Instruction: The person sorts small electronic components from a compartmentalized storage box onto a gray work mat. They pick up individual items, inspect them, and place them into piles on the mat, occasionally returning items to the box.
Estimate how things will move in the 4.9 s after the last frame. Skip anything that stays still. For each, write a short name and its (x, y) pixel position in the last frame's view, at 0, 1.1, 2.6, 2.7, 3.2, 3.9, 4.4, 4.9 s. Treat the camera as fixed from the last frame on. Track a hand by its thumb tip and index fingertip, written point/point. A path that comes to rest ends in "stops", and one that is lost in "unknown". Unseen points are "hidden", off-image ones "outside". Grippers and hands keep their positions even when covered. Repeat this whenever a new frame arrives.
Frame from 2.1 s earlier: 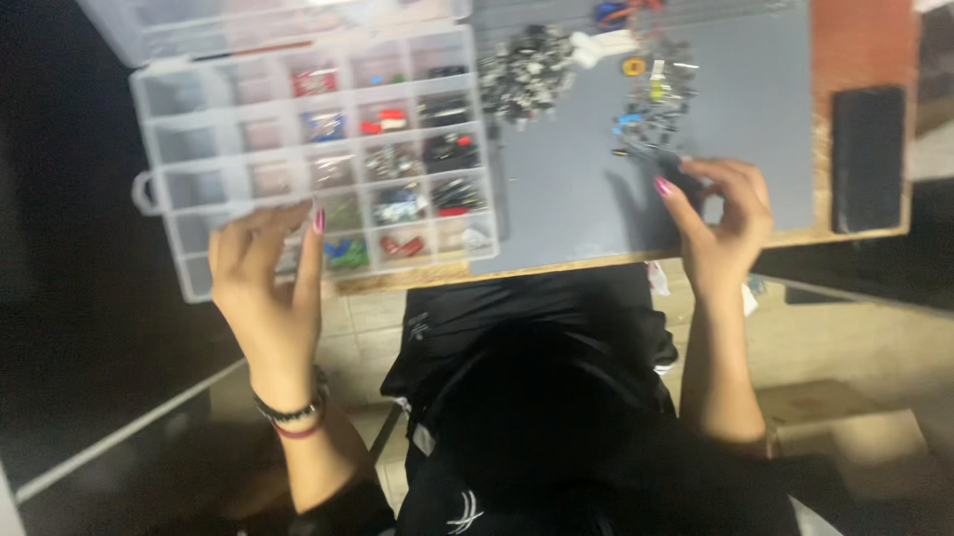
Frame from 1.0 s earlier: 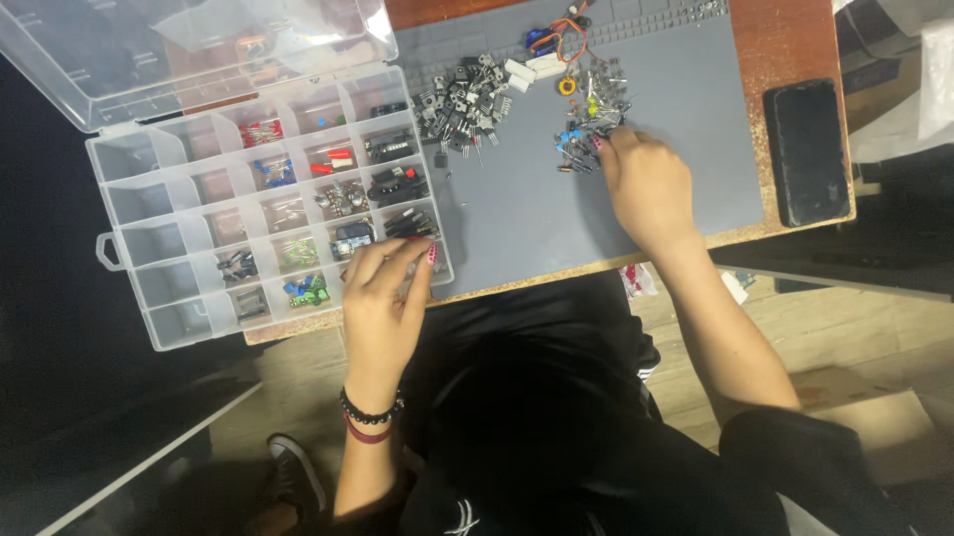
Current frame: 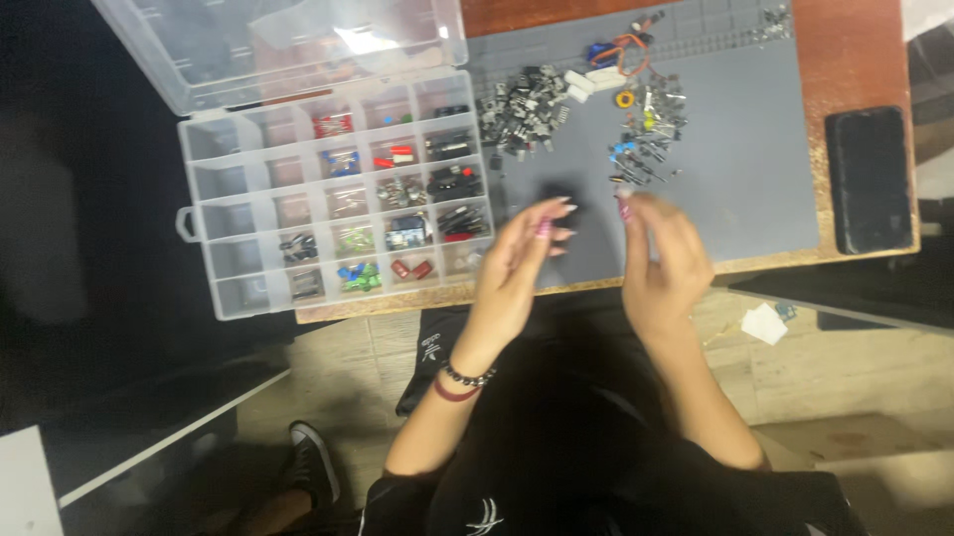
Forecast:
small black leaded component: (622, 191) (545, 257) (550, 280) (548, 282) (554, 281) (543, 278) (369, 280) (277, 242)
left hand: (544, 230)/(557, 201) (558, 265)/(552, 246) (561, 289)/(555, 276) (561, 292)/(556, 278) (564, 290)/(559, 278) (553, 289)/(546, 268) (364, 288)/(357, 278) (271, 255)/(277, 238)
right hand: (629, 208)/(624, 202) (542, 268)/(538, 246) (541, 287)/(547, 275) (542, 290)/(545, 277) (544, 288)/(547, 276) (536, 282)/(537, 270) (531, 264)/(531, 262) (523, 267)/(520, 264)

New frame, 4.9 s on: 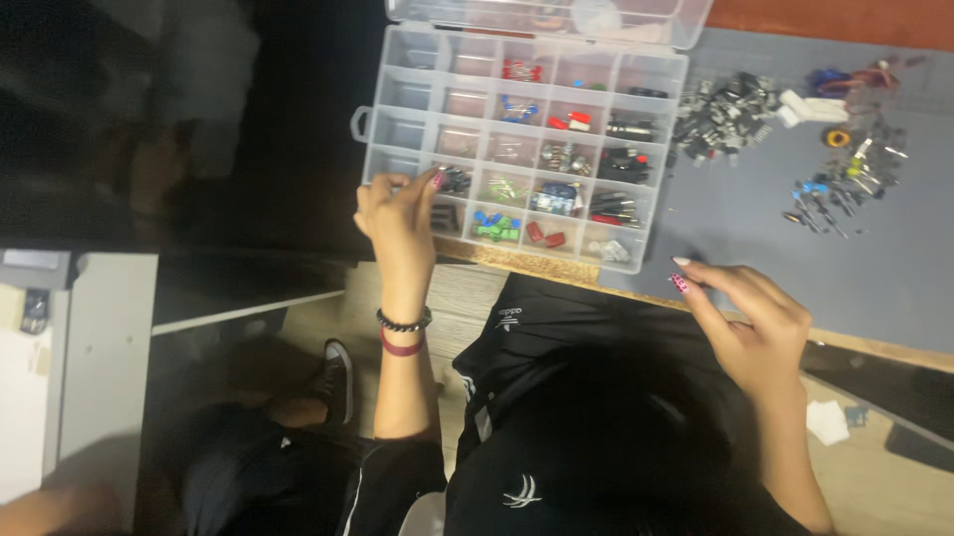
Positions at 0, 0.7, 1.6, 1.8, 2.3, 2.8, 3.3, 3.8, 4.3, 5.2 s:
small capacitor with thin wire legs: hidden hidden (857, 212) (861, 210) (791, 245) (748, 263) (748, 271) (763, 281) (747, 276) (724, 271)
left hand: (432, 184)/(441, 170) (493, 203)/(500, 204) (596, 224)/(609, 227) (614, 232)/(627, 233) (741, 255)/(761, 225) (745, 270)/(764, 264) (749, 277)/(760, 271) (718, 254)/(733, 239) (694, 261)/(707, 251) (713, 280)/(720, 280)
right hand: (686, 279)/(687, 275) (888, 240)/(912, 238) (856, 218)/(865, 217) (868, 221)/(875, 219) (807, 255)/(843, 247) (754, 279)/(737, 269) (752, 288)/(720, 287) (769, 290)/(731, 298) (752, 284)/(712, 293) (728, 273)/(741, 277)

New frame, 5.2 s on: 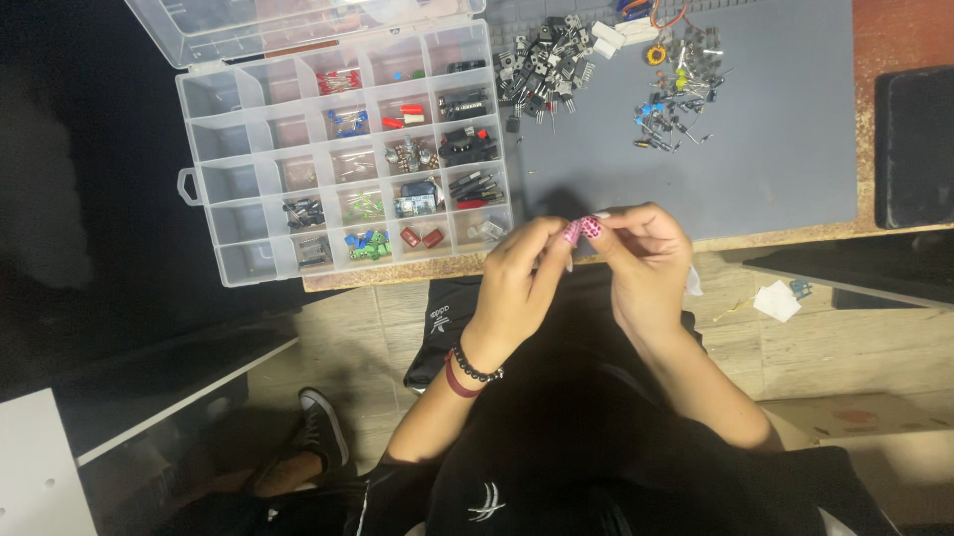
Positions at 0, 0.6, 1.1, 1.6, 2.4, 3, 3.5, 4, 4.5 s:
small capacitor with thin wire legs: (581, 222) (575, 218) (579, 231) (571, 232) (583, 235) (462, 233) (281, 221) hidden hidden
left hand: (569, 237)/(578, 234) (567, 228)/(564, 237) (566, 238)/(575, 254) (557, 233)/(567, 250) (572, 246)/(575, 258) (461, 247)/(464, 244) (279, 234)/(270, 215) (267, 234)/(246, 215) (383, 221)/(377, 204)
right hand: (590, 221)/(603, 221) (582, 222)/(570, 230) (595, 230)/(579, 249) (586, 226)/(577, 237) (593, 229)/(579, 250) (637, 207)/(639, 217) (652, 188)/(650, 221) (697, 191)/(696, 209) (738, 126)/(750, 126)

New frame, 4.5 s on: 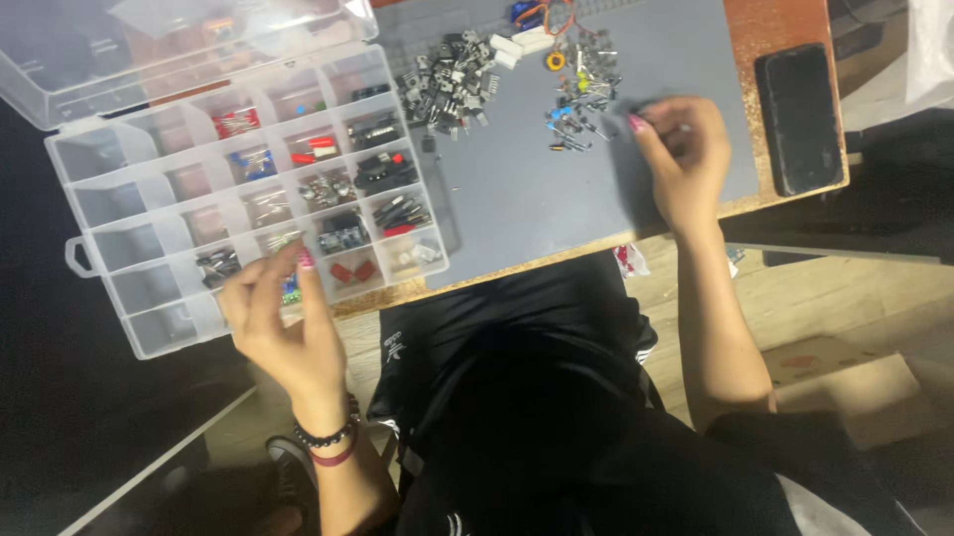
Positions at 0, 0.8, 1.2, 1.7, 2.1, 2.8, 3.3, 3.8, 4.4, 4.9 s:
small dark capacitor: hidden (614, 94) (624, 100) (539, 151) (467, 209) (473, 241) (480, 231) (484, 252) (508, 241) (450, 230)
left hand: (302, 262)/(293, 246) (350, 262)/(348, 244) (361, 260)/(356, 240) (438, 218)/(435, 180) (456, 214)/(477, 203) (475, 240)/(476, 232) (473, 239)/(490, 219) (479, 248)/(490, 236) (503, 251)/(505, 218) (446, 245)/(448, 221)
right hand: (639, 119)/(650, 118) (621, 99)/(621, 95) (639, 108)/(631, 92) (547, 154)/(535, 148) (481, 215)/(479, 206) (481, 268)/(459, 231) (499, 226)/(482, 214) (492, 261)/(462, 227) (501, 237)/(509, 216) (500, 249)/(509, 212)

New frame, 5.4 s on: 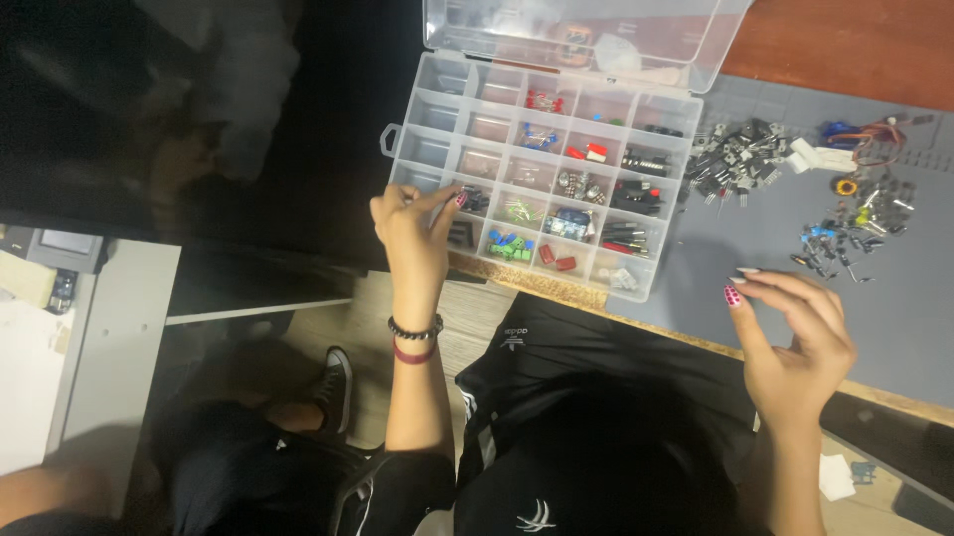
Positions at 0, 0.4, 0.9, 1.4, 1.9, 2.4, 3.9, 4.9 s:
black cylindrical capacitor: (801, 261) (801, 261) (801, 261) (801, 261) (810, 252) (792, 260) (742, 260) (719, 300)
left hand: (456, 205)/(457, 182) (463, 201)/(469, 182) (534, 231)/(546, 224) (661, 290)/(674, 290) (646, 282)/(658, 285) (659, 285)/(671, 289) (719, 267)/(751, 246) (724, 308)/(735, 298)
right hand: (737, 290)/(740, 288) (743, 289)/(751, 283) (848, 294)/(898, 279) (800, 265)/(833, 252) (816, 255)/(830, 260) (797, 261)/(817, 262) (768, 268)/(778, 257) (722, 303)/(735, 284)

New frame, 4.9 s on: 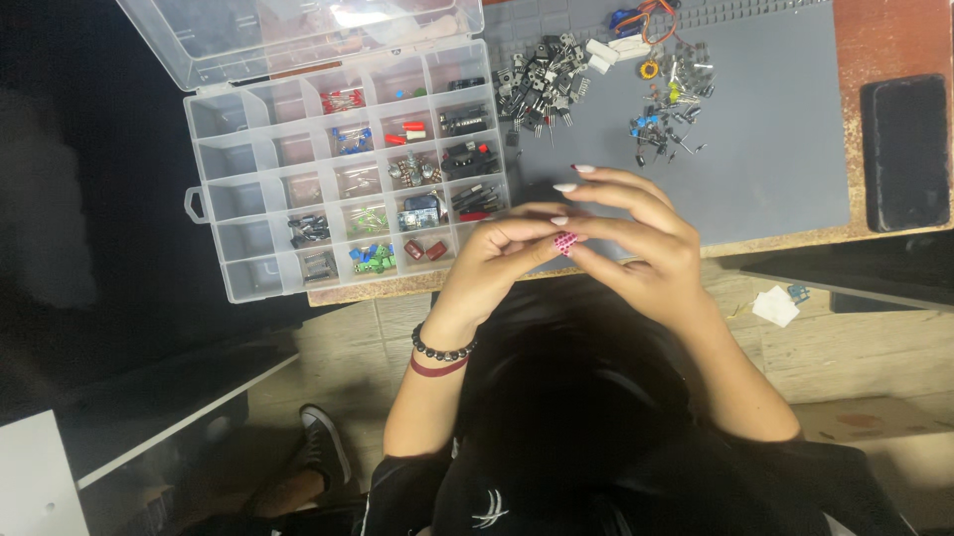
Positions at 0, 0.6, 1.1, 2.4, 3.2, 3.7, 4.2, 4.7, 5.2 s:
black cylindrical capacitor: (568, 234) (560, 230) (505, 244) (466, 231) (302, 222) hidden hidden hidden hidden
tiny silver metal piece: hidden hidden hidden hidden hidden hidden (519, 179) (535, 159) (553, 174)
left hand: (568, 243)/(576, 228) (558, 240)/(561, 229) (493, 256)/(512, 234) (453, 256)/(453, 238) (301, 232)/(299, 229) (295, 243)/(285, 230) (313, 235)/(305, 219) (395, 227)/(385, 205) (466, 241)/(448, 216)
right hand: (559, 241)/(558, 221) (544, 244)/(545, 220) (513, 228)/(513, 219) (510, 227)/(493, 210) (596, 178)/(600, 176) (526, 195)/(543, 175) (535, 190)/(535, 188) (542, 163)/(533, 174) (562, 181)/(547, 188)

